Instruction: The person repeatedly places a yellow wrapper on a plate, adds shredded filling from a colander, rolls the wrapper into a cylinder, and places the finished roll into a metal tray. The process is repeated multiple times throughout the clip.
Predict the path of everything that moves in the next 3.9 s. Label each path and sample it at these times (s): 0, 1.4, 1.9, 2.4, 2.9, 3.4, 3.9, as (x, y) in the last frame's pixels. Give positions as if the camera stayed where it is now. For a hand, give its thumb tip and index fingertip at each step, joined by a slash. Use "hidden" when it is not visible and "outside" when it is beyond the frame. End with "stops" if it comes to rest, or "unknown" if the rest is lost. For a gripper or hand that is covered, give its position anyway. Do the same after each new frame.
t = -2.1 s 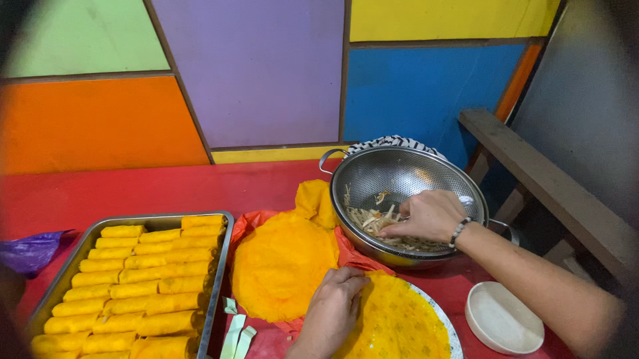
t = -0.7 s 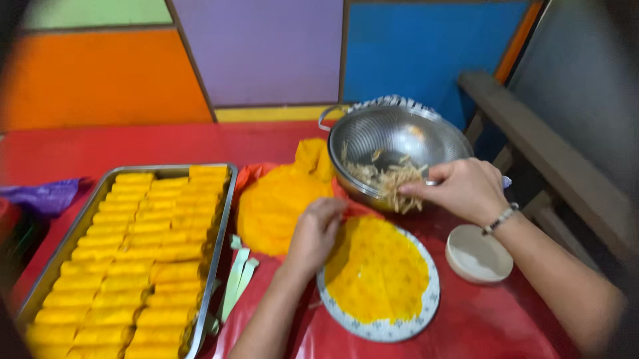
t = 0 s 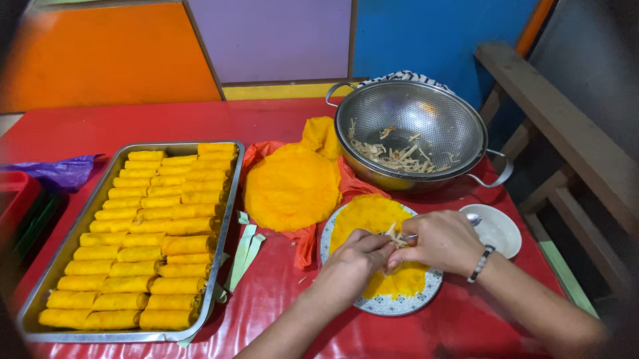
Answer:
yellow spring roll wrapper: (377, 244) (379, 249) (379, 249) (378, 248) (379, 247) (376, 231) (383, 228)
portion of shredded filling: (395, 239) (384, 260) (390, 262) (392, 259) (393, 261) hidden hidden
metal spoon: (439, 228) (417, 155) stops
left hand: (381, 267)/(392, 248) (368, 275)/(376, 250) (378, 276)/(373, 257) (380, 274)/(380, 254) (379, 257)/(392, 242) (391, 259)/(390, 256) (378, 249)/(374, 250)
right hand: (392, 270)/(410, 242) (389, 289)/(378, 226) (398, 291)/(376, 227) (393, 277)/(383, 229) (405, 300)/(398, 284) (401, 260)/(402, 253) (390, 271)/(381, 248)

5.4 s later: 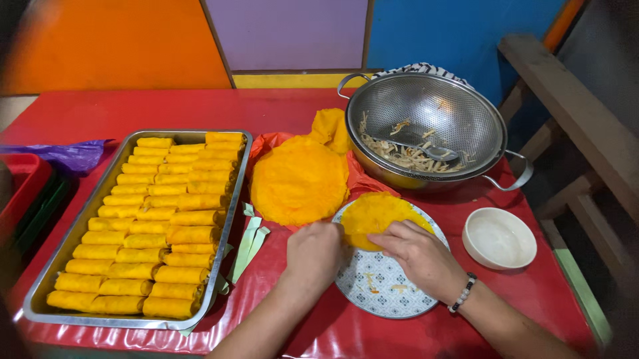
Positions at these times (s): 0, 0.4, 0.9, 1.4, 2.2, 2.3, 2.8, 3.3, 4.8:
yellow spring roll wrapper: (379, 221) (381, 217) (389, 220) (384, 219) (382, 220) (386, 222) (384, 216) (382, 218) (388, 234)
left hand: (343, 248)/(334, 245) (379, 247)/(382, 238) (379, 254)/(388, 236) (382, 253)/(388, 245) (389, 251)/(392, 231) (386, 253)/(388, 221) (386, 242)/(376, 201) (381, 242)/(376, 234) (381, 235)/(378, 234)
right hand: (387, 255)/(372, 237) (389, 249)/(390, 221) (423, 249)/(417, 236) (402, 239)/(399, 228) (398, 249)/(397, 237) (398, 250)/(398, 223) (392, 248)/(388, 230) (391, 245)/(387, 223) (399, 241)/(394, 235)

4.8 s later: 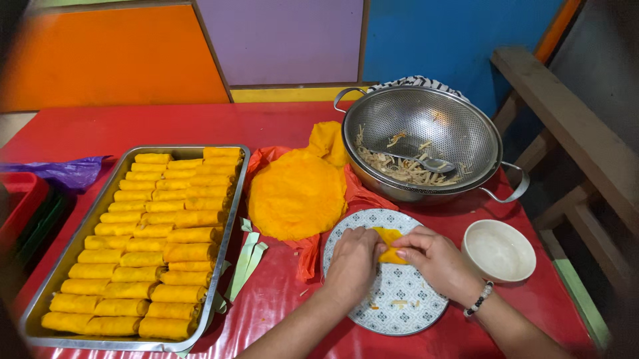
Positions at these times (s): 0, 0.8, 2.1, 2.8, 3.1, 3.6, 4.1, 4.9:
yellow spring roll wrapper: (387, 246) (388, 242) (389, 275) (387, 269) (384, 268) (403, 260) (364, 249) (179, 264)
left hand: (381, 248)/(377, 247) (390, 264)/(390, 248) (379, 288)/(393, 276) (373, 299)/(387, 267) (372, 301)/(386, 270) (388, 265)/(409, 232) (358, 258)/(361, 238) (167, 263)/(167, 258)
right hand: (399, 253)/(394, 247) (399, 246)/(394, 240) (466, 247)/(468, 225) (425, 293)/(412, 246) (391, 295)/(376, 249) (403, 276)/(403, 224) (376, 265)/(367, 244) (382, 236)/(378, 208)

